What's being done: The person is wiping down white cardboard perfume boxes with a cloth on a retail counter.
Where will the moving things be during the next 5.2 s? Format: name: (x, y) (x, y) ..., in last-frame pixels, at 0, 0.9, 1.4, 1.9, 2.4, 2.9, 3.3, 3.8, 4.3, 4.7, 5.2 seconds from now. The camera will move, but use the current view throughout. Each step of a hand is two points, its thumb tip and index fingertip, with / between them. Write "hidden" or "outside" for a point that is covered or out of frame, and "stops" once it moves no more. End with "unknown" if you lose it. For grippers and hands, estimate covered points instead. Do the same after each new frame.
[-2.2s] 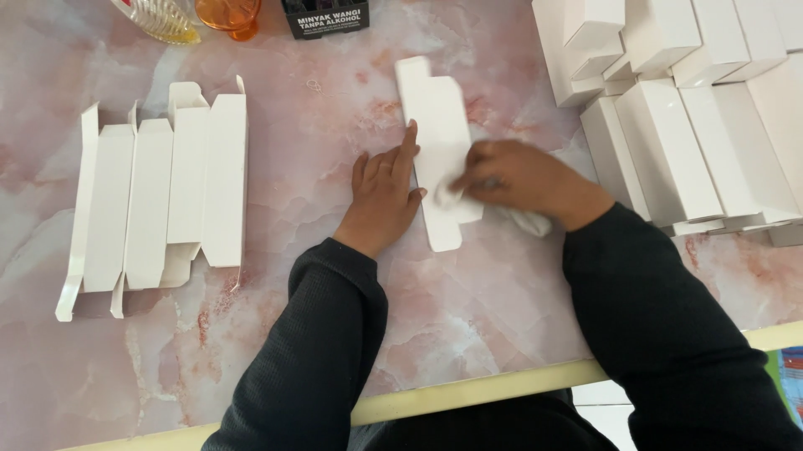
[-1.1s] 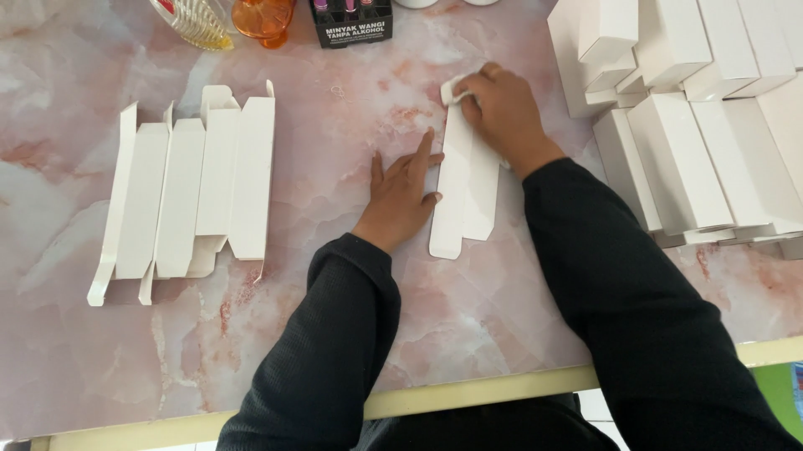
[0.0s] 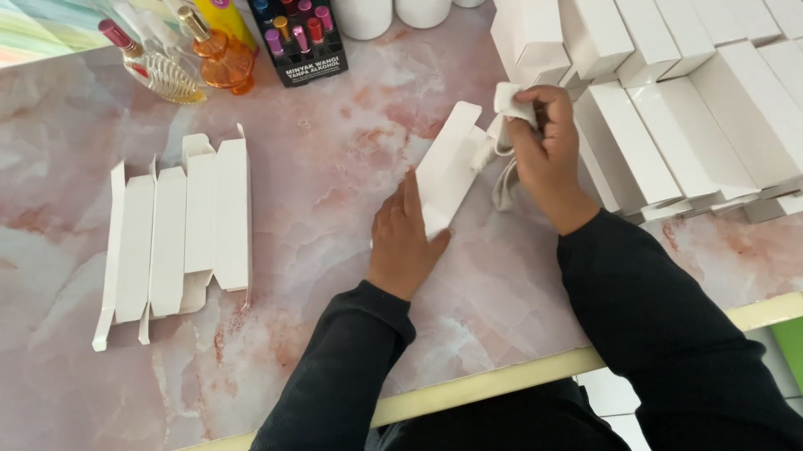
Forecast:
flattened white cardboard box: (448, 169) (441, 184) (441, 186) (445, 182) (438, 175) (437, 177) (438, 178) (438, 179) (439, 179) (434, 182) (436, 175)
white wiping cloth: (504, 132) (441, 132) (447, 153) (427, 202) (418, 228) (476, 189) (439, 155) (427, 180) (462, 140) (457, 186) (425, 183)
left hand: (447, 233)/(407, 171) (409, 226)/(412, 176) (411, 227)/(407, 173) (416, 229)/(411, 175) (418, 246)/(402, 172) (415, 247)/(403, 174) (417, 247)/(406, 175) (418, 244)/(401, 173) (417, 245)/(402, 175) (413, 249)/(394, 170) (418, 244)/(395, 172)
right hand: (517, 116)/(524, 98) (444, 152)/(438, 134) (449, 153)/(439, 143) (436, 204)/(429, 198) (426, 232)/(421, 233) (462, 192)/(454, 190) (445, 161)/(440, 156) (428, 183)/(424, 179) (456, 140)/(453, 134) (425, 175)/(423, 173) (430, 187)/(426, 184)

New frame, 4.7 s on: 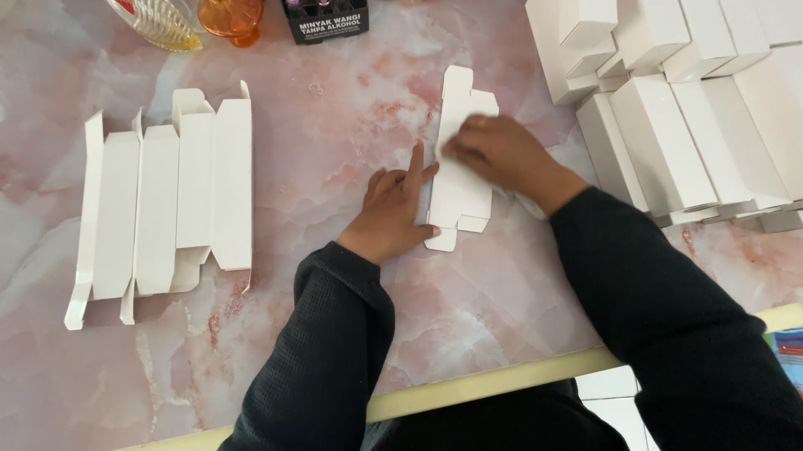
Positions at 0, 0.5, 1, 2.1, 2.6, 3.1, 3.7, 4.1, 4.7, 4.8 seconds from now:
flattened white cardboard box: (460, 163) (463, 156) (465, 159) (452, 110) (486, 164) (420, 114) (425, 103) (472, 126) (456, 117) (465, 121)
white wiping cloth: (483, 169) (448, 163) (534, 189) (510, 128) (531, 92) (540, 124) (532, 135) (490, 175) (483, 178) (483, 180)
left hand: (431, 233)/(418, 147) (436, 229)/(419, 148) (437, 230)/(427, 152) (455, 167)/(444, 151) (466, 214)/(461, 162) (435, 183)/(401, 143) (447, 180)/(413, 137) (458, 198)/(448, 163) (445, 199)/(441, 170) (449, 198)/(443, 169)
right hand: (450, 155)/(448, 152) (454, 168)/(449, 165) (494, 127)/(491, 123) (531, 161)/(530, 149) (542, 132)/(515, 110) (578, 84)/(574, 121) (567, 94)/(529, 98) (479, 170)/(511, 139) (465, 185)/(467, 165) (479, 169)/(476, 161)

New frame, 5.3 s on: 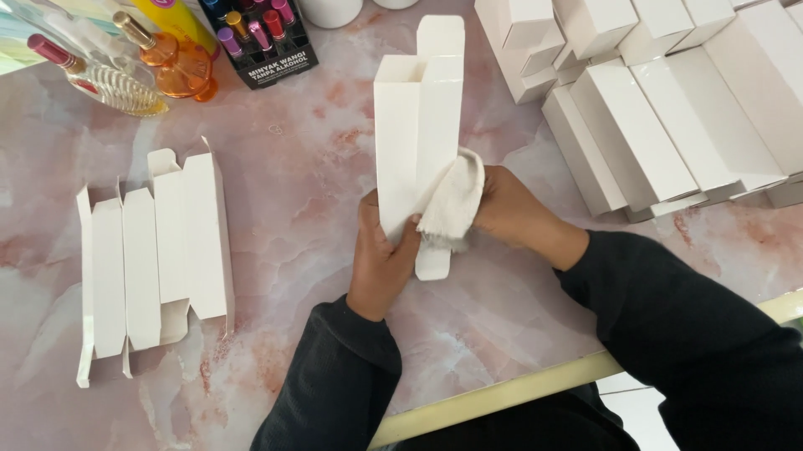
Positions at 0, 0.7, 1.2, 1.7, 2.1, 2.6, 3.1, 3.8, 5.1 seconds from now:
flattened white cardboard box: (419, 145) (450, 166) (358, 133) (339, 186) (319, 163) (437, 191) (445, 206) (353, 159) (317, 218)
white wiping cloth: (453, 200) (481, 146) (432, 217) (441, 241) (456, 172) (464, 173) (491, 144) (428, 222) (451, 212)
left hand: (413, 214)/(396, 185) (437, 227)/(433, 207) (390, 200)/(371, 176) (311, 249)/(401, 185) (366, 194)/(338, 181) (433, 224)/(430, 203) (443, 228)/(445, 221) (374, 195)/(374, 183) (371, 195)/(359, 183)
right hand: (451, 171)/(449, 158) (462, 146)/(463, 122) (418, 228)/(410, 214) (418, 209)/(427, 251) (447, 206)/(433, 206) (454, 174)/(458, 145) (481, 130)/(483, 111) (404, 245)/(406, 226) (477, 140)/(443, 155)

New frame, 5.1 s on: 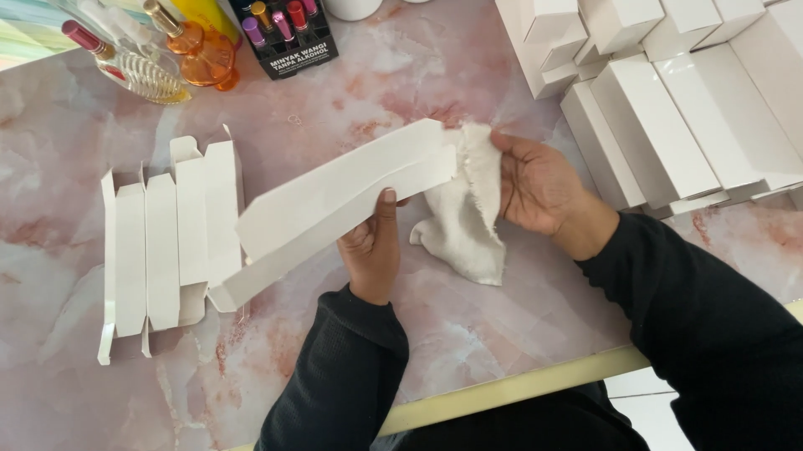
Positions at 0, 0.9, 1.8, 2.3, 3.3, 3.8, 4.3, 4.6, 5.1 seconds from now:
flattened white cardboard box: (336, 207) (343, 166) (473, 248) (435, 210) (452, 207) (444, 215) (446, 210) (449, 195) (453, 191)
white wiping cloth: (467, 207) (547, 99) (510, 140) (495, 192) (514, 155) (476, 145) (477, 208) (473, 177) (448, 253)
left hand: (390, 186)/(379, 173) (364, 199)/(329, 162) (454, 260)/(466, 215) (423, 217)/(413, 184) (465, 224)/(402, 163) (443, 246)/(433, 208) (438, 251)/(409, 181) (454, 237)/(414, 177) (414, 227)/(391, 162)
right hand: (495, 136)/(460, 150) (616, 61)/(563, 33) (509, 118)/(525, 105) (441, 221)/(424, 195) (541, 104)/(535, 92) (467, 120)/(471, 115) (434, 183)/(439, 176) (446, 198)/(421, 183) (465, 259)/(437, 250)

